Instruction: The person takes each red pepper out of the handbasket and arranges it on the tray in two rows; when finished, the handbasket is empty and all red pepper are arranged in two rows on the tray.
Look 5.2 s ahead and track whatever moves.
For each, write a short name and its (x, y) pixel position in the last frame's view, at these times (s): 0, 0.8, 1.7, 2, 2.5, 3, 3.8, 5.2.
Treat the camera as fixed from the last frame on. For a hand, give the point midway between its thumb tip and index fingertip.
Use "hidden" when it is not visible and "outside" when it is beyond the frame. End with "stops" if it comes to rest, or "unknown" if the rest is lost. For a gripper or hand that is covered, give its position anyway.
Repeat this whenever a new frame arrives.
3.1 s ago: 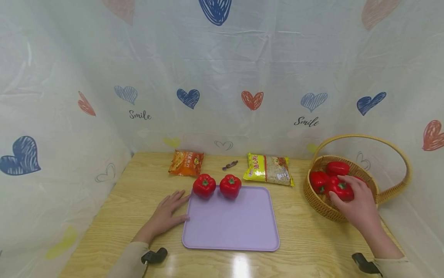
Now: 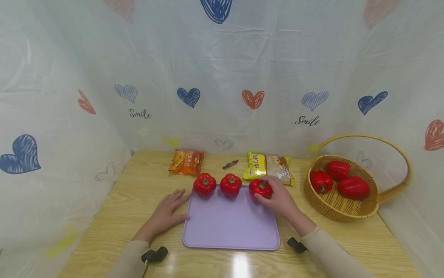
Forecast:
right hand: (255, 189) (253, 187) (258, 187) (262, 188) (274, 189) (290, 188) (313, 182) (318, 182)

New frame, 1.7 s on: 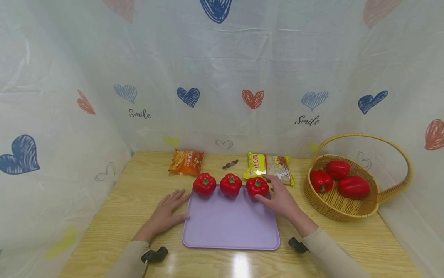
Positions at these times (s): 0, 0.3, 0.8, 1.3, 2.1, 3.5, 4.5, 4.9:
right hand: (258, 187) (262, 188) (274, 189) (290, 188) (313, 182) (318, 182) (321, 183) (326, 183)

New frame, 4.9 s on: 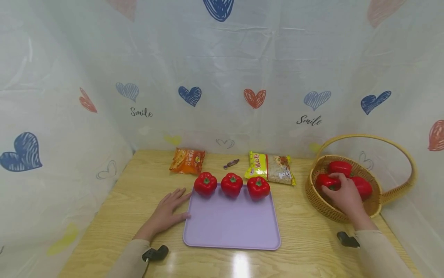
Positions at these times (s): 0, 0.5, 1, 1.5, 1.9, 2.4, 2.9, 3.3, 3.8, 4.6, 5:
red bell pepper: (328, 182) (332, 184) (333, 185) (331, 186) (327, 187) (316, 191) (304, 197) (295, 201) (280, 204) (256, 208) (241, 209)
right hand: (327, 184) (330, 184) (331, 184) (327, 185) (324, 187) (313, 190) (299, 197) (290, 202) (274, 206) (248, 211) (233, 211)

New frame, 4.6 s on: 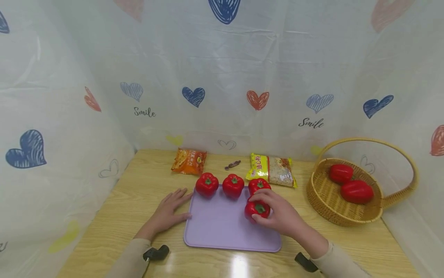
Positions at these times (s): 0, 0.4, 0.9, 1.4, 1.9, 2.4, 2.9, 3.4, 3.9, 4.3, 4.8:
red bell pepper: (257, 209) (243, 210) (229, 210) (217, 208) (212, 210) (207, 209) stops
right hand: (249, 212) (235, 212) (220, 213) (208, 211) (204, 214) (200, 214) (198, 213) (203, 209) (219, 205) (234, 200) (257, 195)

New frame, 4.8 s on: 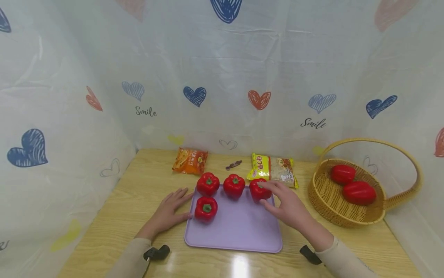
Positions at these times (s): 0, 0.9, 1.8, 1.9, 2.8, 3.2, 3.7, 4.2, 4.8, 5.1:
red bell pepper: (359, 192) (359, 192) (359, 192) (359, 192) (356, 190) (352, 192) (343, 194) (340, 196) stops
right hand: (258, 195) (300, 187) (337, 184) (340, 184) (355, 185) (354, 186) (344, 186) (340, 188) (334, 192) (333, 194)

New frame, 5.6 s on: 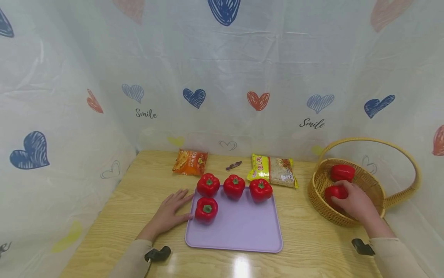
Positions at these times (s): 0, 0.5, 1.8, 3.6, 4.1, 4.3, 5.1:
red bell pepper: (336, 195) (338, 194) (334, 188) (303, 196) (291, 199) (288, 200) (262, 206)
right hand: (335, 194) (339, 194) (336, 191) (305, 204) (293, 207) (290, 208) (262, 215)

